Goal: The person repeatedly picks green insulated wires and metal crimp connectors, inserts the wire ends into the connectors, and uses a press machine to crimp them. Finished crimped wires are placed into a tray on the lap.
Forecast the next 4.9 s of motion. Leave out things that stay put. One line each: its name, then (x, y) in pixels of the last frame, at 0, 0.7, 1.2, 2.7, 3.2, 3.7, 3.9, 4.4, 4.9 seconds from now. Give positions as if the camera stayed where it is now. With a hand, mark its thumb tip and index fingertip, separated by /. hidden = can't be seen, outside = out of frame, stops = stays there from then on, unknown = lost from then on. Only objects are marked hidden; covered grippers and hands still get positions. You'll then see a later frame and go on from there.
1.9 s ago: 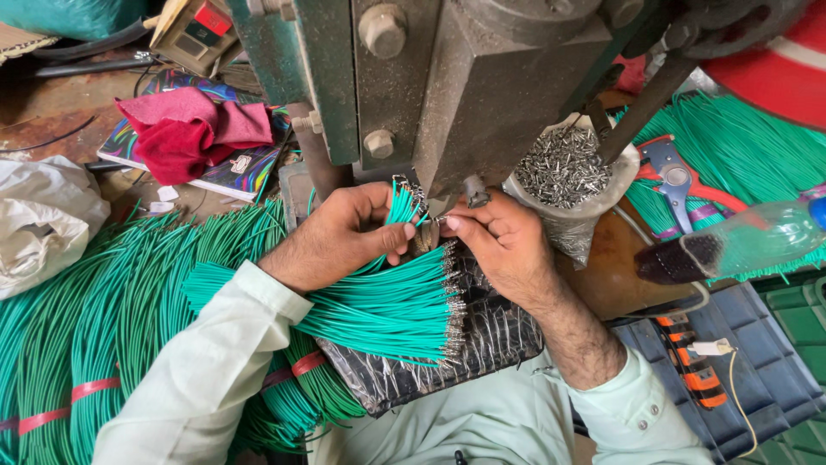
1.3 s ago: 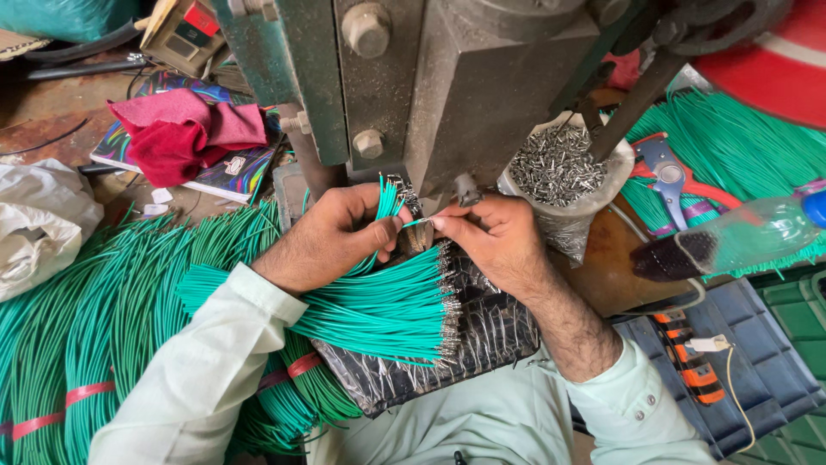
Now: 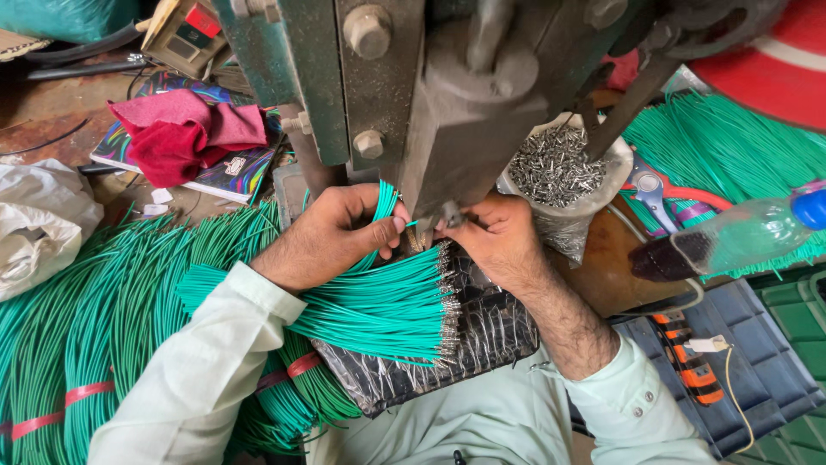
left hand: (403, 224)/(404, 231) (398, 229)/(409, 229) (405, 226)/(400, 236) (405, 224)/(405, 230) (413, 257)/(407, 237) (403, 235)/(400, 228) (404, 229)/(405, 233) (403, 229)/(406, 234) (412, 238)/(412, 235)
right hand: (441, 224)/(438, 216) (498, 248)/(490, 244) (442, 223)/(438, 217) (443, 222)/(442, 218) (477, 249)/(467, 241) (485, 228)/(479, 221) (454, 223)/(450, 216) (440, 222)/(439, 219) (504, 282)/(500, 269)

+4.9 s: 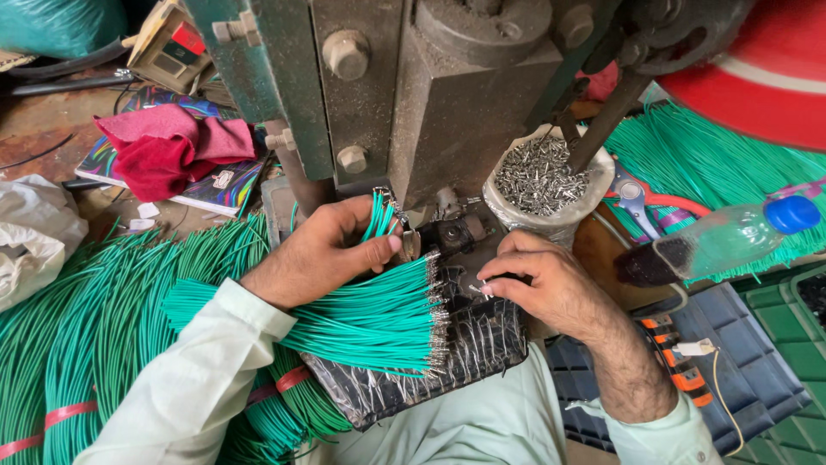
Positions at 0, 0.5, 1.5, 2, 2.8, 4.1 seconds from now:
right hand: (490, 290)/(486, 276) (438, 230)/(436, 224) (498, 282)/(494, 268) (458, 231)/(447, 228) (441, 256)/(433, 249) (432, 234)/(427, 228)

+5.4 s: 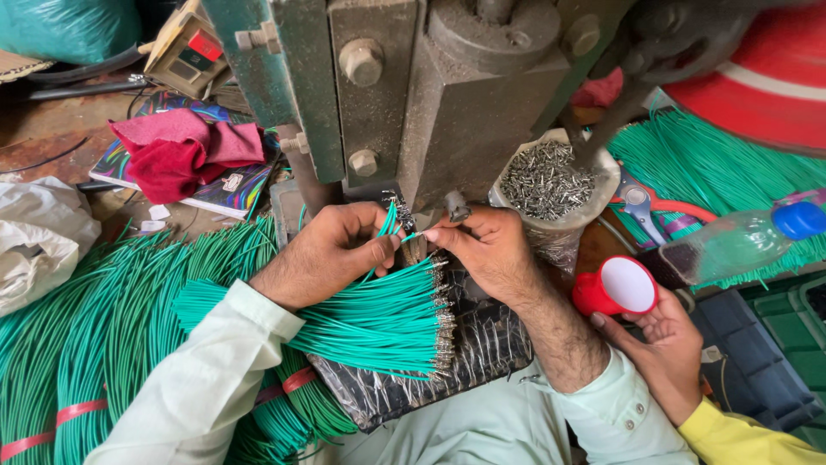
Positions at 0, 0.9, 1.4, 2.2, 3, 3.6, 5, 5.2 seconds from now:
small metal crimp connector: hidden hidden (470, 284) (419, 231) hidden hidden hidden hidden
left hand: (396, 244)/(395, 251) (404, 275)/(396, 245) (393, 245)/(396, 241) (395, 240)/(394, 244) (394, 232)/(395, 235) (394, 239)/(391, 247) (397, 249)/(398, 257) (398, 251)/(397, 259)
right hand: (433, 234)/(432, 236) (549, 188)/(543, 184) (485, 285)/(477, 277) (432, 235)/(427, 228) (477, 275)/(481, 269) (432, 234)/(428, 227) (431, 235)/(430, 233) (432, 238)/(432, 235)

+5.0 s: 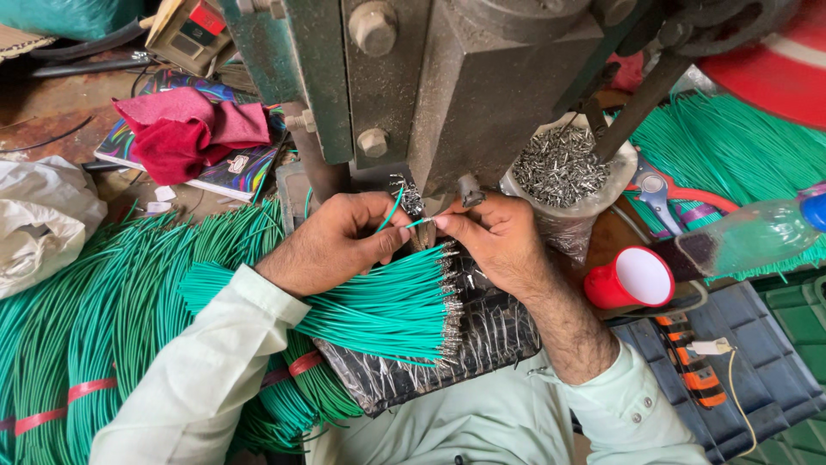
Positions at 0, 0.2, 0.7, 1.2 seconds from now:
small bunch of green wires: (392, 211) (394, 212) (402, 222) (414, 213)
left hand: (407, 235)/(408, 244) (408, 237)/(407, 245) (415, 268)/(412, 247) (402, 220)/(403, 222)
right hand: (442, 221)/(440, 218) (443, 224)/(443, 221) (485, 267)/(475, 259) (462, 215)/(453, 206)

